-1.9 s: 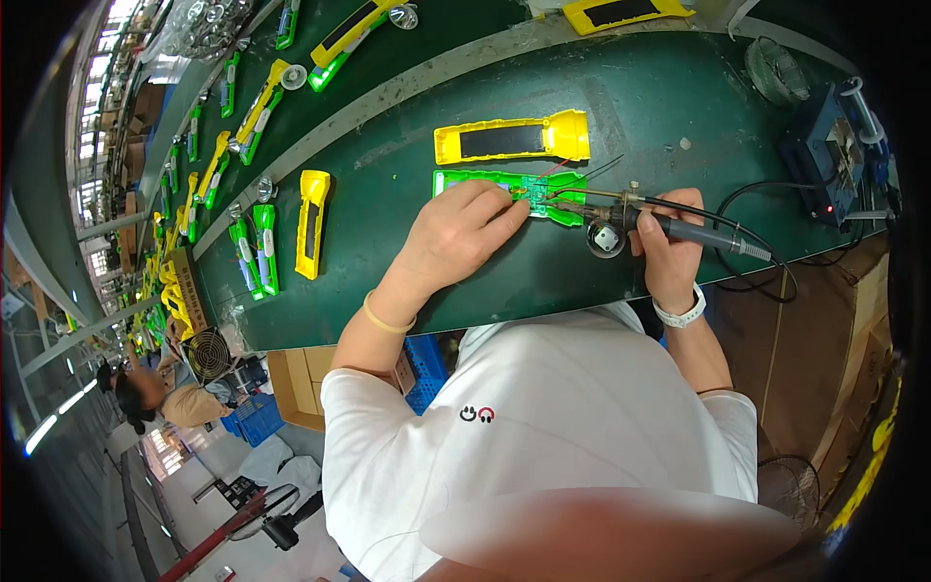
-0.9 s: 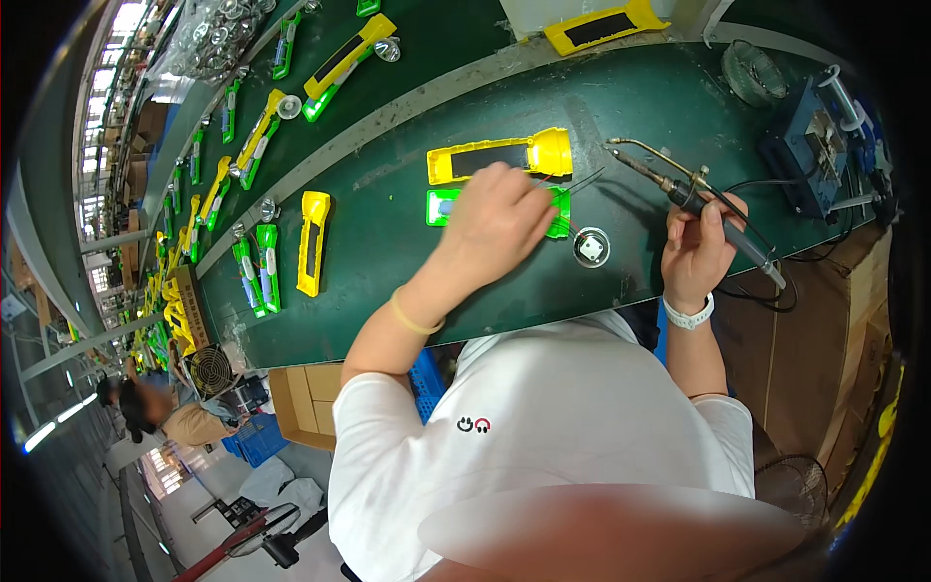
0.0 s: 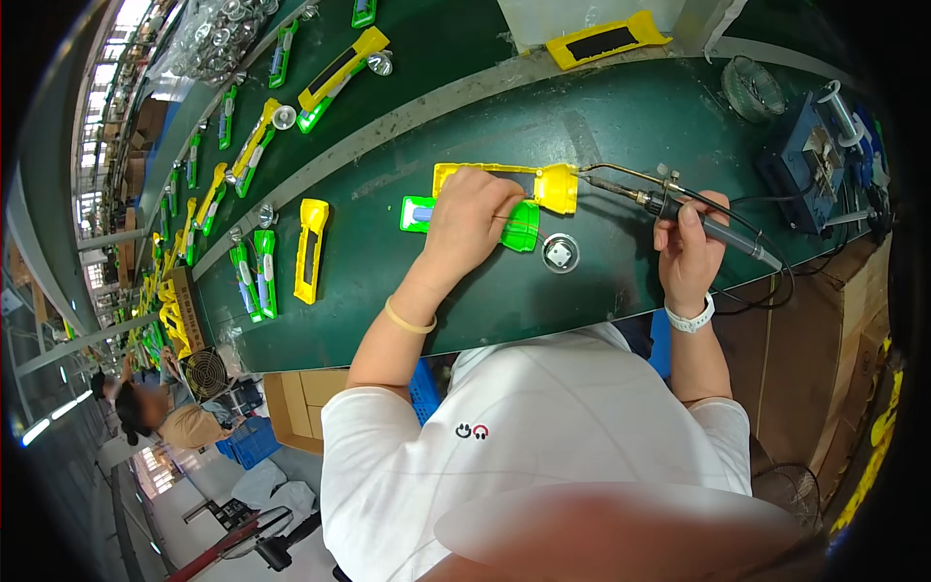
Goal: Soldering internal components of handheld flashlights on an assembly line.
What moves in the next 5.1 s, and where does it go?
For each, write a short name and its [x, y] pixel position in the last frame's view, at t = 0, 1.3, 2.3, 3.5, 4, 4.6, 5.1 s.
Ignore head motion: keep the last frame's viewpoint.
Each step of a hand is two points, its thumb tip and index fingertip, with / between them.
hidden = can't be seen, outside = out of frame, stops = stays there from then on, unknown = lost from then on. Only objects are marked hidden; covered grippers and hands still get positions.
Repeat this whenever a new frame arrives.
soldering iron with solder feeder: [676, 211] [645, 225] [621, 185] [651, 232] [642, 229] [652, 205] [635, 198]
yellow flashlight half with solar panel: [505, 183] [516, 195] [509, 199] [517, 197] [521, 198] [521, 198] [511, 203]
left hand: [511, 200]/[513, 193] [528, 208]/[524, 204] [526, 205]/[521, 203] [527, 214]/[531, 205] stops
right hand: [685, 207]/[692, 201] [614, 224]/[633, 212] [598, 181]/[611, 165] [635, 227]/[654, 215] [618, 227]/[637, 215] [637, 199]/[650, 184] [618, 192]/[629, 177]

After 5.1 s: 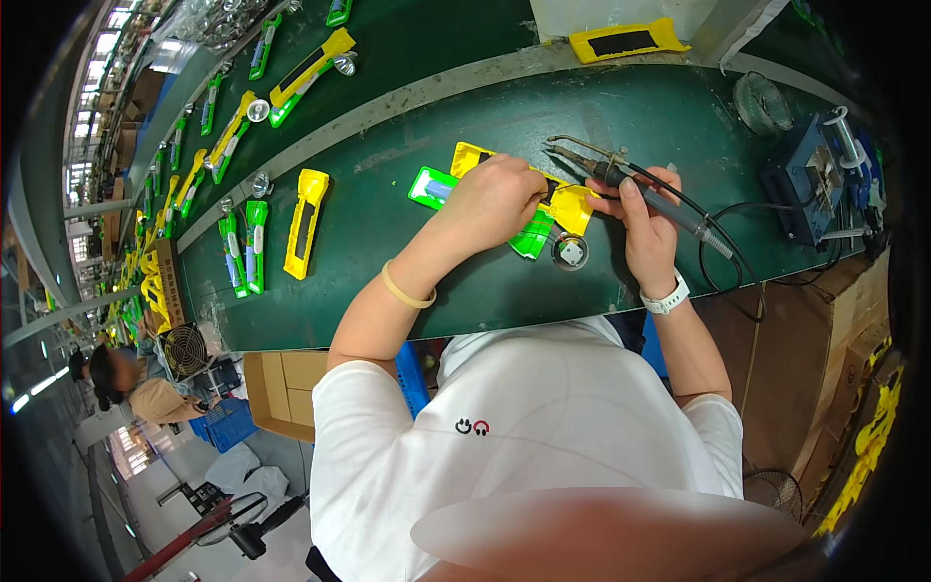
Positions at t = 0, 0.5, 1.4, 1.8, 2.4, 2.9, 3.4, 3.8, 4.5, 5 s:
soldering iron with solder feeder: [643, 194] [643, 192] [576, 199] [588, 196] [673, 201] [687, 198] [683, 198] [690, 193] [745, 221] [747, 217]
green flashlight half with circuit board: [480, 210] [480, 210] [480, 210] [480, 210] [480, 210] [489, 221] [415, 28] [386, 47] stops
yellow flashlight half with solar panel: [522, 185] [531, 186] [505, 173] [511, 176] [518, 181] [518, 194] [413, 14] [397, 19] stops
yellow flashlight half with solar panel: [627, 41] [627, 41] [627, 41] [627, 41] [627, 41] [627, 41] [627, 41] [627, 41] [627, 41] [584, 105]
left hand: [533, 201]/[537, 196] [503, 197]/[496, 183] [464, 180]/[470, 174] [464, 176]/[468, 174] [462, 174]/[466, 173] [468, 202]/[478, 170] [400, 57]/[379, 29] [664, 328]/[736, 354] [670, 193]/[697, 161] [540, 144]/[552, 114]
right hand: [628, 186]/[638, 173] [626, 189]/[638, 175] [554, 195]/[575, 183] [573, 188]/[589, 183] [676, 194]/[683, 189] [690, 193]/[694, 189] [689, 193]/[691, 188] [702, 190]/[699, 186] [750, 219]/[752, 215] [756, 218]/[754, 211]

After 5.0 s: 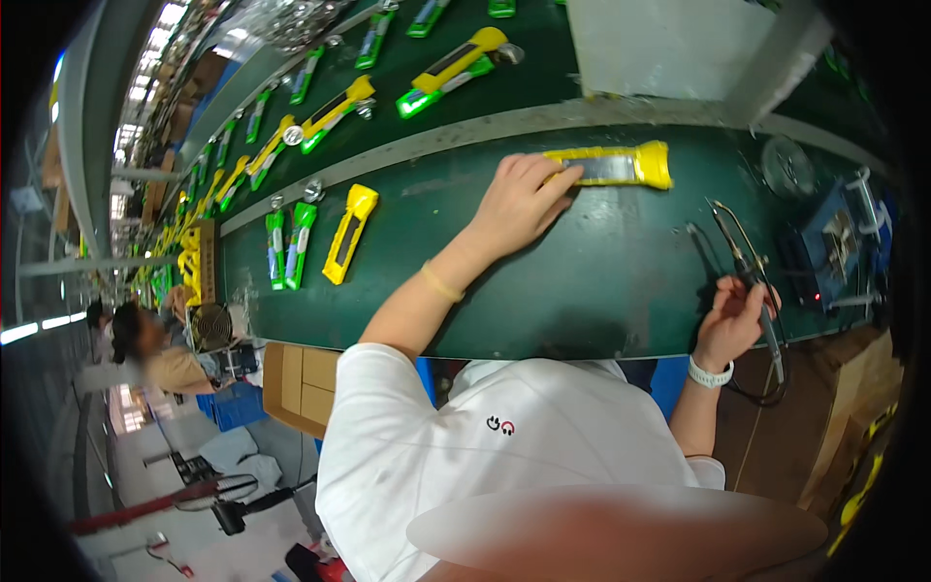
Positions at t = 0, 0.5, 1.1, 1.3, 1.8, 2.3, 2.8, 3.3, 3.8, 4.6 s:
soldering iron with solder feeder: [752, 287] [713, 262] [703, 185] [701, 188] [707, 199] [691, 187] [708, 250] [654, 273] [642, 282] [656, 276]
yellow flashlight half with solar panel: [604, 167] [593, 185] [610, 157] [611, 156] [628, 142] [597, 168] [611, 163] stops
yellow flashlight half with solar panel: [349, 234] [356, 238] [536, 217] [530, 222] [530, 222] [536, 203] [548, 206] stops
green flashlight half with circuit board: [429, 15] [429, 15] [429, 15] [429, 15] [439, 14] [537, 256] [543, 252] [532, 247] stops
left hand: [560, 201]/[571, 175] [357, 273]/[332, 253] [499, 224]/[506, 172] [439, 32]/[412, 15] [421, 61]/[412, 38] [497, 270]/[511, 230] [504, 265]/[509, 211] [539, 262]/[542, 254] [532, 257]/[531, 249] [536, 256]/[532, 244]
right hand: [761, 289]/[760, 281] [716, 259]/[720, 243] [707, 182]/[698, 168] [712, 189]/[704, 173] [710, 190]/[702, 177] [693, 179]/[679, 167] [715, 247]/[713, 240] [648, 269]/[662, 257] [621, 279]/[643, 268] [649, 271]/[663, 261]

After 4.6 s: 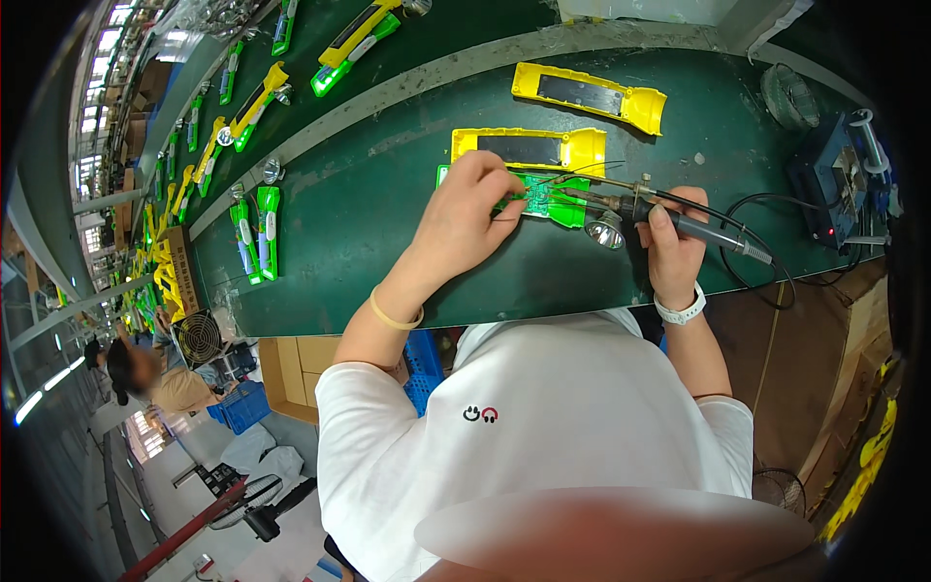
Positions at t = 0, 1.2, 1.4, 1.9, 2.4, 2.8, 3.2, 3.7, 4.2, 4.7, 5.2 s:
soldering iron with solder feeder: [659, 217] [649, 221] [655, 219] [695, 207] [706, 207] [699, 196] [674, 185] [693, 174] [691, 183] [701, 180] [633, 181]
yellow flashlight half with solar panel: [528, 150] [528, 150] [528, 150] [528, 150] [528, 150] [544, 155] [545, 155] [548, 155] [576, 171] [576, 166] [557, 158]
green flashlight half with circuit board: [514, 195] [515, 194] [517, 194] [518, 190] [526, 186] [513, 189] [514, 188] [516, 187] [538, 210] [544, 188] [544, 188]
left hand: [517, 207]/[510, 193] [506, 219]/[529, 203] [506, 219]/[529, 203] [556, 186]/[549, 172] [561, 173]/[558, 163] [552, 164]/[555, 158] [550, 170]/[557, 165] [553, 165]/[560, 161] [569, 198]/[571, 172] [578, 202]/[580, 187] [506, 160]/[513, 153]
right hand: [651, 212]/[664, 199] [626, 220]/[644, 205] [637, 215]/[654, 201] [703, 200]/[702, 195] [718, 201]/[711, 194] [692, 189]/[701, 180] [654, 181]/[669, 170] [675, 168]/[685, 150] [675, 176]/[683, 162] [698, 174]/[705, 169] [606, 178]/[626, 160]

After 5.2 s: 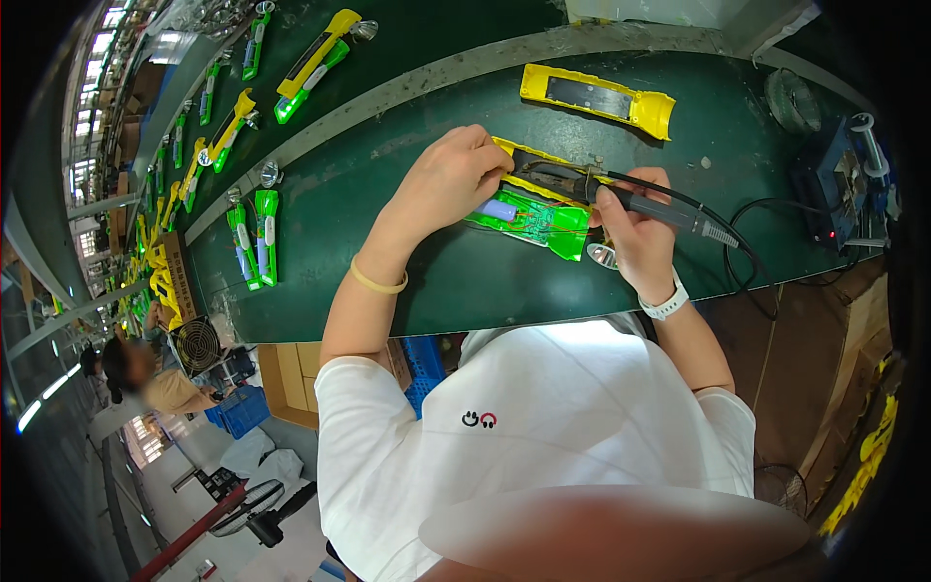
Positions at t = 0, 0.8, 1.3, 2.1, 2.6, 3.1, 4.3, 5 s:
soldering iron with solder feeder: [628, 199] [620, 185] [708, 131] [733, 176] [719, 173] [714, 183] [725, 203] [686, 210]
yellow flashlight half with solar panel: [596, 99] [596, 99] [606, 95] [625, 113] [627, 117] [623, 129] [541, 135] [541, 135]
yellow flashlight half with solar panel: [548, 175] hidden hidden [575, 174] [552, 168] outside stops
green flashlight half with circuit board: [524, 220] [524, 220] [524, 220] [524, 220] [540, 195] [431, 16] stops
green flashlight half with circuit board: hidden hidden hidden outside outside outside [562, 185] [562, 184]
right hand: [599, 197]/[621, 178] [590, 186]/[609, 172] [711, 124]/[703, 111] [738, 173]/[730, 153] [724, 172]/[716, 150] [724, 190]/[715, 168] [731, 195]/[727, 184] [667, 205]/[683, 195]

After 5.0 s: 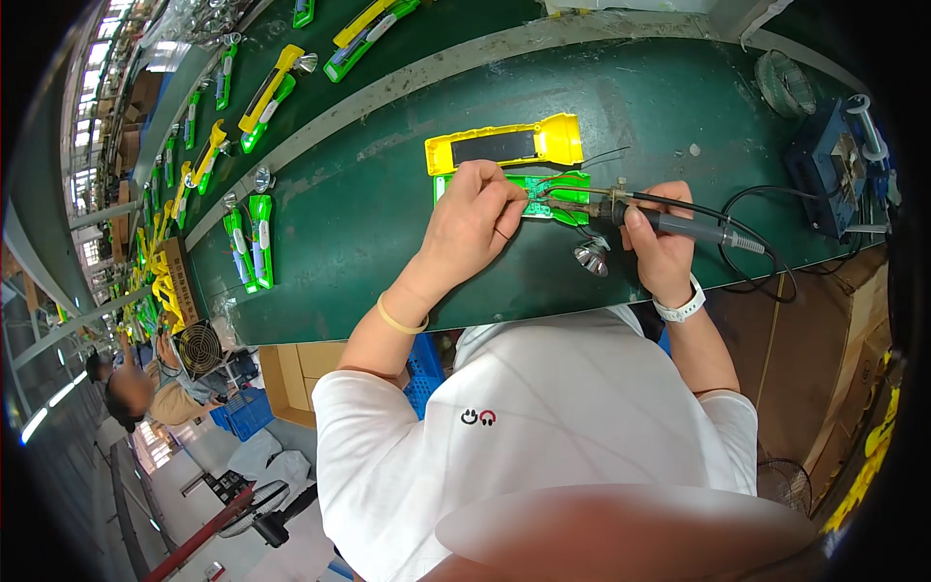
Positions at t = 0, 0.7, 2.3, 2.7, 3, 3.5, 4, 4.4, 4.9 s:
soldering iron with solder feeder: [649, 220] [667, 211] [698, 219] [715, 206] [722, 203] stops
green flashlight half with circuit board: [512, 198] [515, 196] [525, 189] [527, 185] [539, 183] stops
left hand: [517, 205]/[514, 198] [520, 205]/[507, 193] [514, 212]/[539, 198] [564, 173]/[565, 165] [570, 175]/[563, 151] [542, 175]/[545, 156] [571, 205]/[576, 189] [568, 198]/[559, 193] [568, 173]/[568, 170]
right hand: [627, 215]/[646, 203] [659, 206]/[673, 194] [688, 207]/[697, 200] [726, 203]/[721, 194] [738, 201]/[729, 190] [743, 200]/[732, 190] [739, 197]/[730, 188] stops

